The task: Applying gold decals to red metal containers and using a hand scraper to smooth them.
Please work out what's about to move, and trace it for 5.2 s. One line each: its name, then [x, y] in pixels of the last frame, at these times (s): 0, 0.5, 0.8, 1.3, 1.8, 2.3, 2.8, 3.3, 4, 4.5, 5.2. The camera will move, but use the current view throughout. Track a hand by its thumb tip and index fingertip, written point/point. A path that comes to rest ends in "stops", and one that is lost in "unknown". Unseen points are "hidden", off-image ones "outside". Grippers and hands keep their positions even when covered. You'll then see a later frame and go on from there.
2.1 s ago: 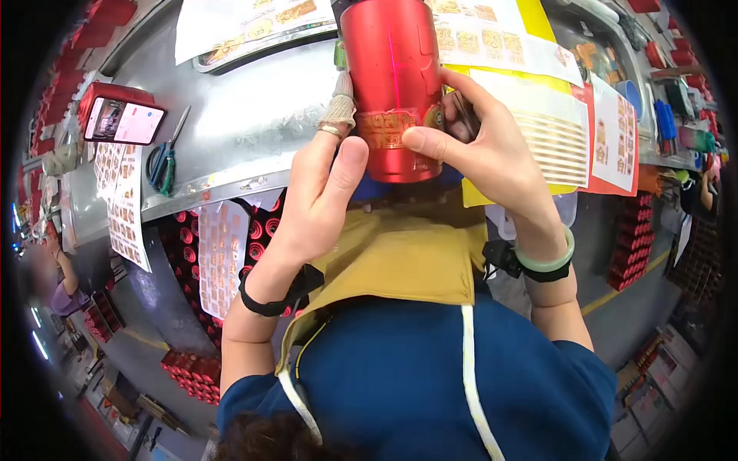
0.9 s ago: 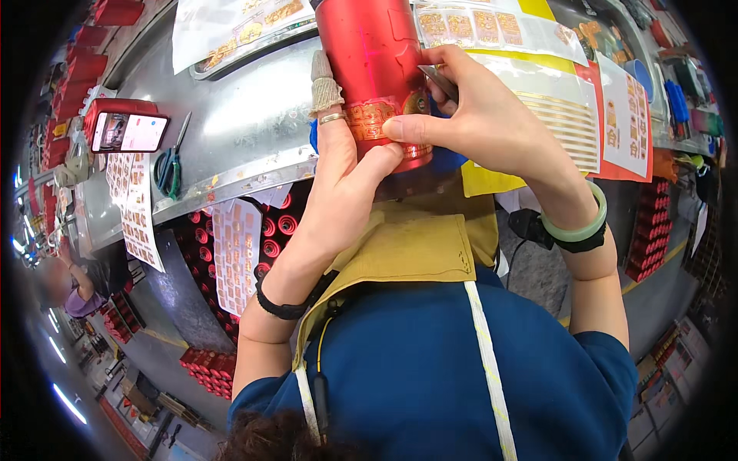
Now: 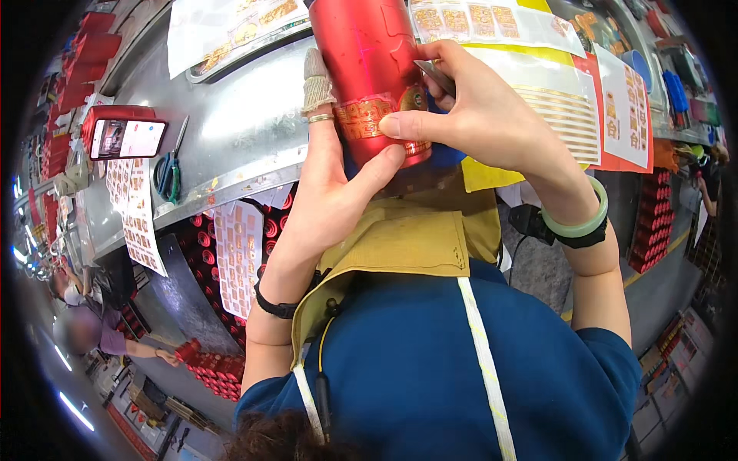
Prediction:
dark flat hand scraper: [436, 77] [437, 77] [438, 78] [446, 84] [469, 98] [487, 107] [487, 99] [378, 180] [411, 141] [395, 78] [368, 128]
left hand: [398, 155]/[338, 70] [405, 149]/[354, 70] [409, 154]/[355, 70] [396, 147]/[364, 77] [385, 149]/[394, 127] [384, 152]/[378, 138] [383, 149]/[371, 130] [391, 145]/[337, 94] [397, 159]/[353, 88] [399, 151]/[368, 91] [395, 153]/[330, 88]
right hand: [387, 130]/[415, 62] [385, 125]/[412, 56] [389, 126]/[412, 60] [395, 115]/[412, 64] [439, 57]/[408, 61] [476, 63]/[436, 61] [482, 42]/[434, 41] [413, 155]/[380, 153] [430, 139]/[406, 115] [436, 92]/[414, 81] [403, 153]/[385, 149]

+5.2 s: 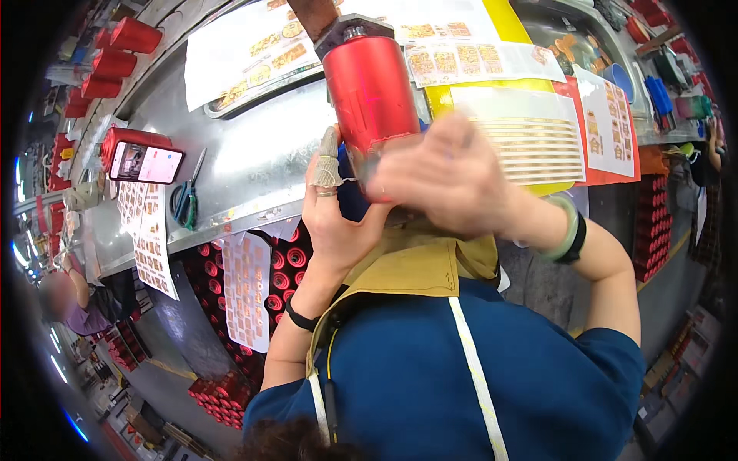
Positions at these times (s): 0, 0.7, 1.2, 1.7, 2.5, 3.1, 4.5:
dark flat hand scraper: [371, 167] [380, 206] [497, 99] [390, 169] [415, 97] [390, 139] [560, 40]
left hand: [394, 187]/[337, 132] [378, 193]/[328, 131] [401, 199]/[386, 136] [385, 186]/[337, 132] [394, 191]/[419, 168] [385, 185]/[330, 131] [387, 186]/[379, 138]
right hand: [401, 187]/[386, 184] [408, 194]/[390, 193] [488, 101]/[500, 81] [403, 170]/[392, 153] [428, 101]/[414, 87] [404, 140]/[392, 134] [574, 25]/[568, 5]

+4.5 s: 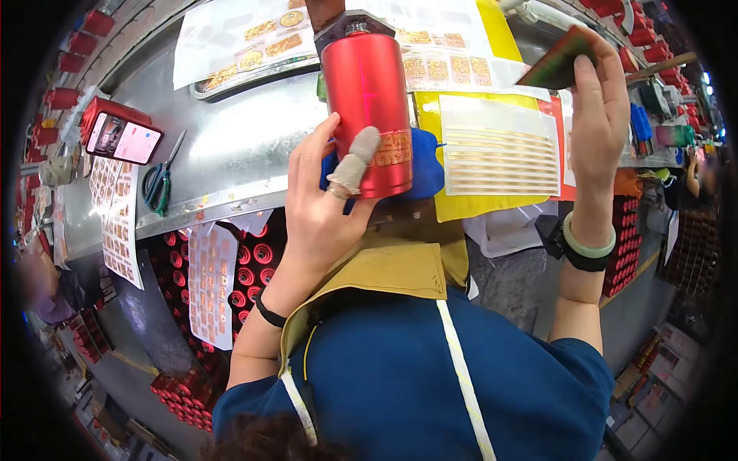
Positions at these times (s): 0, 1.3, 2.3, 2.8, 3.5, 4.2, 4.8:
dark flat hand scraper: [559, 62] [515, 116] [488, 163] [451, 189] [451, 187] [466, 179] [461, 182]
thin gold decal strip: hidden hidden [430, 150] [389, 189] [393, 189] [401, 186] [401, 187]
left hand: [370, 183]/[371, 133] [373, 186]/[330, 133] [364, 192]/[333, 131] [374, 190]/[332, 135] [374, 201]/[372, 187] [374, 190]/[380, 183] [375, 187]/[379, 184]
right hand: [575, 51]/[572, 32] [490, 121]/[504, 114] [449, 155]/[450, 152] [410, 188]/[419, 185] [408, 185]/[420, 183] [425, 180]/[436, 181] [419, 183]/[432, 185]

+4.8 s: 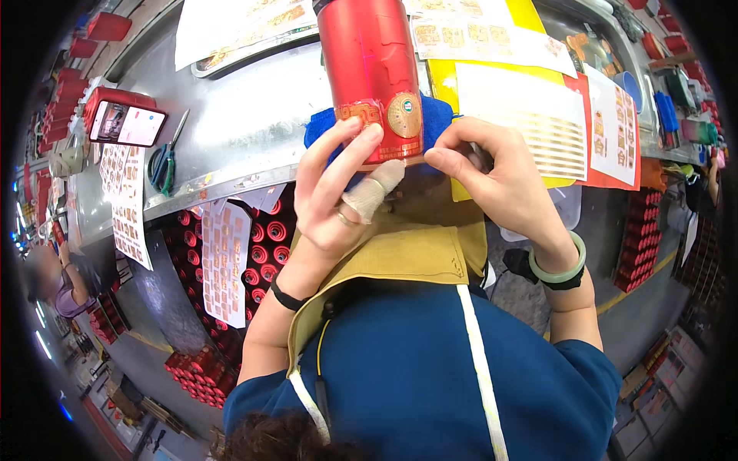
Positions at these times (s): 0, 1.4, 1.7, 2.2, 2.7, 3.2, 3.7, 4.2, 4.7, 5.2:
dark flat hand scraper: [479, 158] [473, 154] [472, 155] [472, 154] [471, 154] [468, 154] [458, 169] [455, 177] [442, 173] [458, 167]
thin gold decal strip: [411, 161] [395, 164] [394, 164] [393, 163] [391, 164] [399, 162] [398, 163] [396, 163] [392, 163] [400, 163]
left hand: [382, 161]/[385, 156] [368, 162]/[350, 142] [387, 160]/[384, 154] [385, 164]/[387, 153] [371, 159]/[373, 147] [378, 162]/[379, 151] [381, 169]/[344, 132] [387, 167]/[364, 143] [382, 166]/[378, 166] [376, 166]/[379, 167]
right hand: [432, 157]/[447, 160] [427, 155]/[439, 159] [427, 158]/[436, 160] [430, 155]/[440, 157] [425, 156]/[437, 158] [427, 155]/[439, 155] [451, 153]/[446, 141] [428, 168]/[434, 155] [409, 167]/[427, 150] [424, 156]/[437, 151]

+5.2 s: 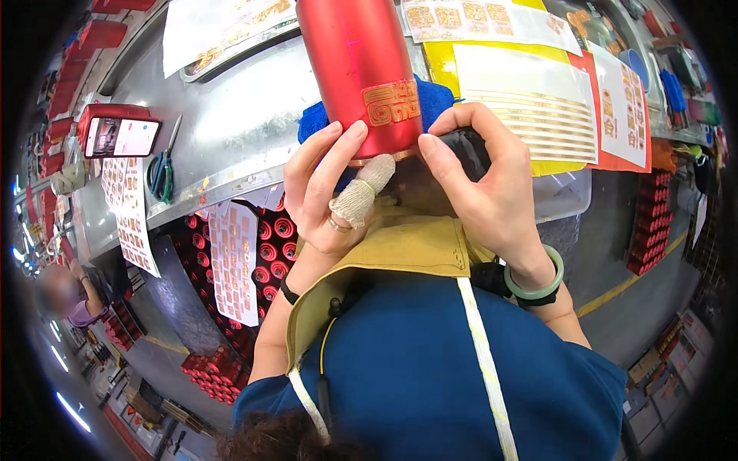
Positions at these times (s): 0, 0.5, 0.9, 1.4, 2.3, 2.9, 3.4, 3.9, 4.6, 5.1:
dark flat hand scraper: [461, 156] [454, 163] [446, 163] [457, 164] [453, 169] [441, 165] [457, 160] [467, 150] [420, 162] [435, 160]
thin gold decal strip: [399, 154] [397, 156] [392, 155] [396, 156] [398, 157] [389, 157] [401, 156] [388, 158] stops
left hand: [374, 159]/[376, 160] [369, 159]/[377, 158] [378, 161]/[376, 164] [373, 158]/[382, 159] [392, 161]/[380, 163] [383, 159]/[377, 163] [376, 161]/[386, 163] [396, 161]/[404, 151] [387, 147]/[358, 88] [385, 157]/[347, 114]
right hand: [424, 146]/[438, 140] [420, 155]/[434, 145] [406, 160]/[427, 144] [425, 157]/[438, 144] [427, 156]/[434, 148] [407, 160]/[428, 144] [422, 150]/[436, 142] [468, 143]/[464, 122] [443, 190]/[426, 173] [456, 160]/[441, 137]

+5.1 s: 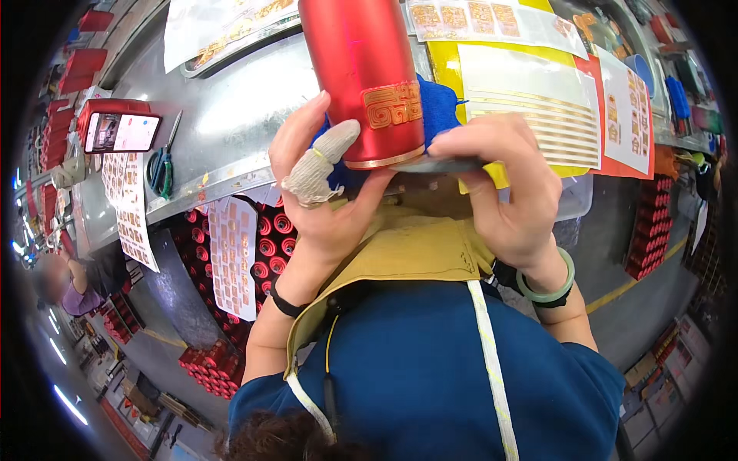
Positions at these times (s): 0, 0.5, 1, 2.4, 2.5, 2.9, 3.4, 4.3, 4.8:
dark flat hand scraper: [438, 165] [428, 162] [426, 162] [425, 160] [423, 163] [432, 179] [432, 121] [351, 92] outside
left hand: [387, 158]/[350, 115] [378, 154]/[330, 102] [369, 152]/[328, 96] [373, 149]/[334, 94] [385, 143]/[367, 86] [374, 151]/[322, 97] [361, 156]/[314, 94] [395, 149]/[296, 80] [377, 155]/[357, 90]
right hand: [460, 165]/[446, 142] [455, 189]/[442, 172] [457, 182]/[439, 167] [459, 170]/[443, 161] [458, 170]/[440, 161] [468, 170]/[451, 165] [466, 135]/[449, 124] [372, 69]/[340, 45] outside

